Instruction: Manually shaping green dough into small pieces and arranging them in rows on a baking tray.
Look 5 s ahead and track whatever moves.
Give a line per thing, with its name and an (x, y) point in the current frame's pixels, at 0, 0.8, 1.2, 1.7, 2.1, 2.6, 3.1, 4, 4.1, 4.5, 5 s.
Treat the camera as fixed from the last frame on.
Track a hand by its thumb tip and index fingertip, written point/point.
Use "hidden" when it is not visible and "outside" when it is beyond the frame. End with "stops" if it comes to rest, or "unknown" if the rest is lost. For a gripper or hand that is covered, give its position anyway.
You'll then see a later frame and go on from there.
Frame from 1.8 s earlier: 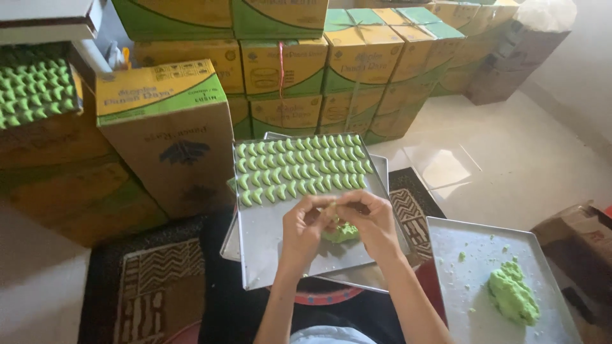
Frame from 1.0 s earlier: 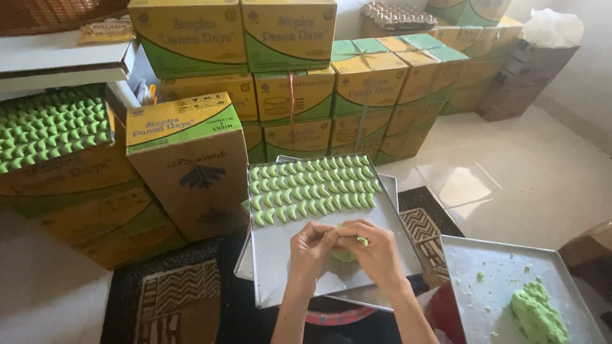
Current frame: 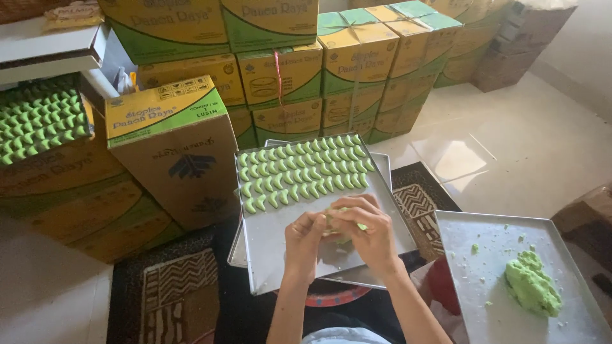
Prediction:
small green dough piece: (328, 216) (328, 219) (326, 219) (325, 223) (325, 220) (313, 232) (300, 247) (291, 258) (293, 258) (302, 254) (308, 246)
left hand: (328, 214)/(335, 219) (325, 220)/(332, 220) (327, 220)/(335, 217) (320, 214)/(321, 216) (316, 213)/(324, 223) (261, 213)/(285, 186) (267, 218)/(300, 189) (249, 221)/(278, 191) (255, 219)/(286, 189) (271, 218)/(302, 191) (257, 218)/(288, 189)
right hand: (331, 218)/(329, 215) (331, 223)/(325, 214) (333, 226)/(334, 222) (345, 218)/(341, 219) (323, 228)/(317, 215) (305, 280)/(290, 244) (313, 272)/(292, 227) (322, 288)/(291, 260) (313, 272)/(289, 247) (321, 280)/(293, 239) (323, 296)/(292, 250)

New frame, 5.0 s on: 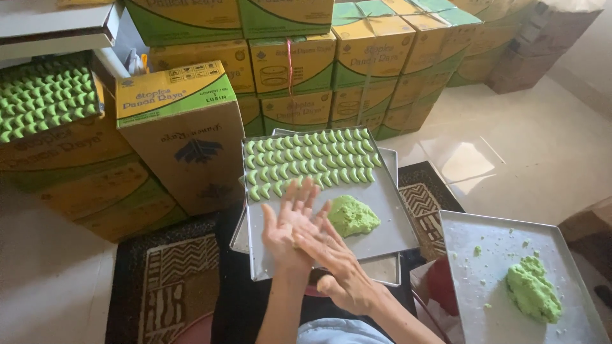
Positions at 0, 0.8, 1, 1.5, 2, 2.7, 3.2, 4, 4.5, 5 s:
small green dough piece: (310, 235) (320, 224) (331, 214) (336, 210) (385, 176) (379, 175) stops
left hand: (261, 204)/(293, 177) (287, 206)/(311, 187) (323, 209)/(329, 204) (328, 210)/(338, 201) (305, 207)/(309, 195) (299, 206)/(302, 195) (297, 205)/(300, 195) (300, 210)/(301, 202) (305, 210)/(306, 204) (306, 212)/(307, 206)
right hand: (322, 283)/(294, 237) (326, 228)/(321, 218) (341, 212)/(333, 205) (338, 211)/(335, 201) (389, 179)/(386, 166) (382, 177)/(377, 160) (380, 176)/(382, 176) (348, 205)/(341, 188) (344, 207)/(344, 200) (356, 198)/(349, 196)

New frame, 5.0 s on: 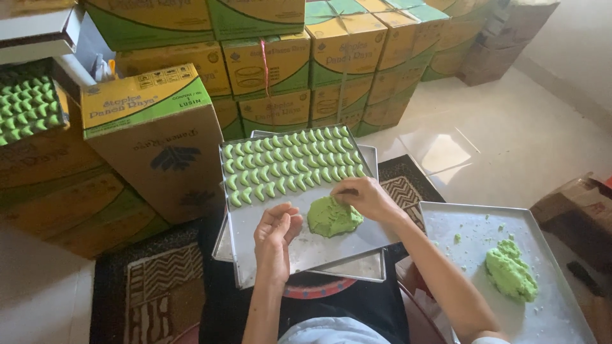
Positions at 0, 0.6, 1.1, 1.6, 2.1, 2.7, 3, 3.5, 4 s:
small green dough piece: hidden (338, 195) (338, 198) (307, 209) (301, 213) (303, 216) (307, 217) stops
left hand: (288, 215)/(290, 209) (288, 215)/(290, 209) (297, 214)/(303, 204) (310, 215)/(307, 203) (297, 211)/(300, 199) (309, 220)/(306, 206) (313, 222)/(311, 210) (310, 220)/(307, 209) (311, 217)/(315, 209)
right hand: (338, 197)/(331, 195) (340, 197)/(337, 192) (340, 201)/(338, 196) (314, 215)/(306, 210) (330, 216)/(322, 205) (335, 209)/(332, 211) (332, 212)/(332, 213) (342, 206)/(335, 204) (313, 218)/(309, 213)

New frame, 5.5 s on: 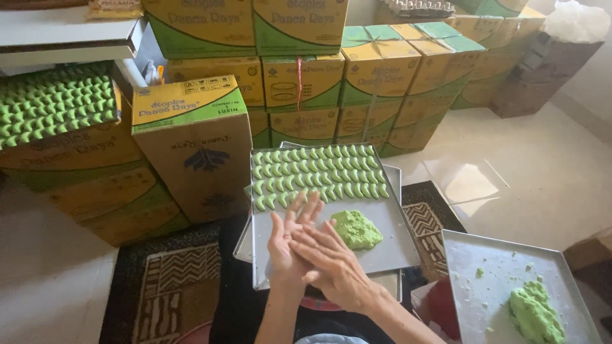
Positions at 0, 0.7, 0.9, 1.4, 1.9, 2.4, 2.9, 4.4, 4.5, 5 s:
left hand: (272, 213)/(303, 190) (283, 215)/(303, 203) (288, 219)/(304, 208) (293, 218)/(308, 208) (293, 219)/(309, 210) (298, 218)/(313, 210) (286, 219)/(313, 210) (271, 220)/(301, 201) (277, 220)/(311, 202) (263, 219)/(297, 196)
right hand: (304, 280)/(291, 240) (347, 225)/(339, 211) (363, 212)/(358, 201) (353, 217)/(354, 216) (351, 216)/(350, 216) (350, 223)/(347, 220) (309, 254)/(299, 248) (304, 285)/(289, 243) (305, 276)/(293, 234) (315, 286)/(292, 254)

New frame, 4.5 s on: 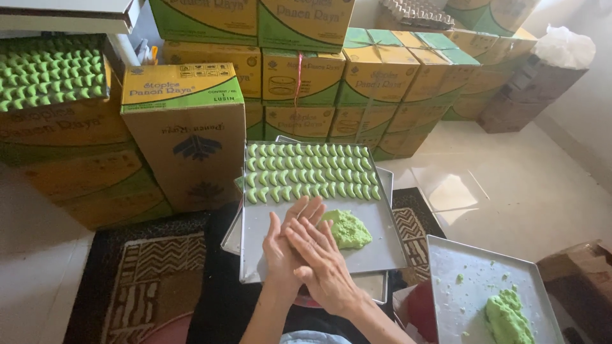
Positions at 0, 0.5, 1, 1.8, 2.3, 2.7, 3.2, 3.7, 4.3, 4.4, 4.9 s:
small green dough piece: hidden hidden hidden hidden (292, 249) (307, 235) (314, 222) (310, 210) (254, 212) stops
left hand: (270, 213)/(306, 198) (257, 211)/(293, 191) (261, 213)/(295, 192) (268, 215)/(304, 197) (262, 213)/(296, 194) (278, 207)/(307, 200) (304, 213)/(314, 214) (296, 218)/(300, 214) (321, 249)/(324, 250) stops
right hand: (298, 271)/(288, 228) (308, 281)/(286, 248) (307, 284)/(284, 248) (303, 278)/(281, 244) (309, 250)/(297, 229) (308, 237)/(307, 229) (315, 226)/(315, 216) (316, 214)/(314, 201) (254, 206)/(253, 208) (251, 211)/(252, 213) (270, 193)/(259, 193)

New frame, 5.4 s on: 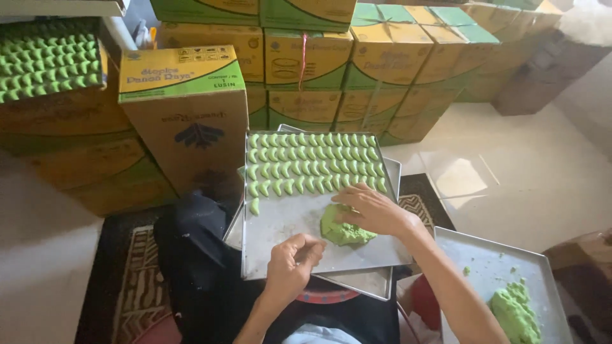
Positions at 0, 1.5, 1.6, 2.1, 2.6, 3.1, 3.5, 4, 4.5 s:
left hand: (322, 246)/(324, 250) (322, 217)/(328, 211) (328, 221)/(327, 212) (322, 219)/(320, 215) (324, 218)/(325, 213) (326, 219)/(329, 212) (324, 223)/(339, 218) (322, 215)/(330, 202) (322, 214)/(328, 210)
right hand: (335, 216)/(332, 200) (332, 223)/(328, 212) (334, 218)/(327, 212) (324, 225)/(319, 213) (334, 219)/(332, 211) (340, 220)/(335, 214) (340, 221)/(339, 212) (332, 220)/(337, 211) (320, 221)/(322, 215)

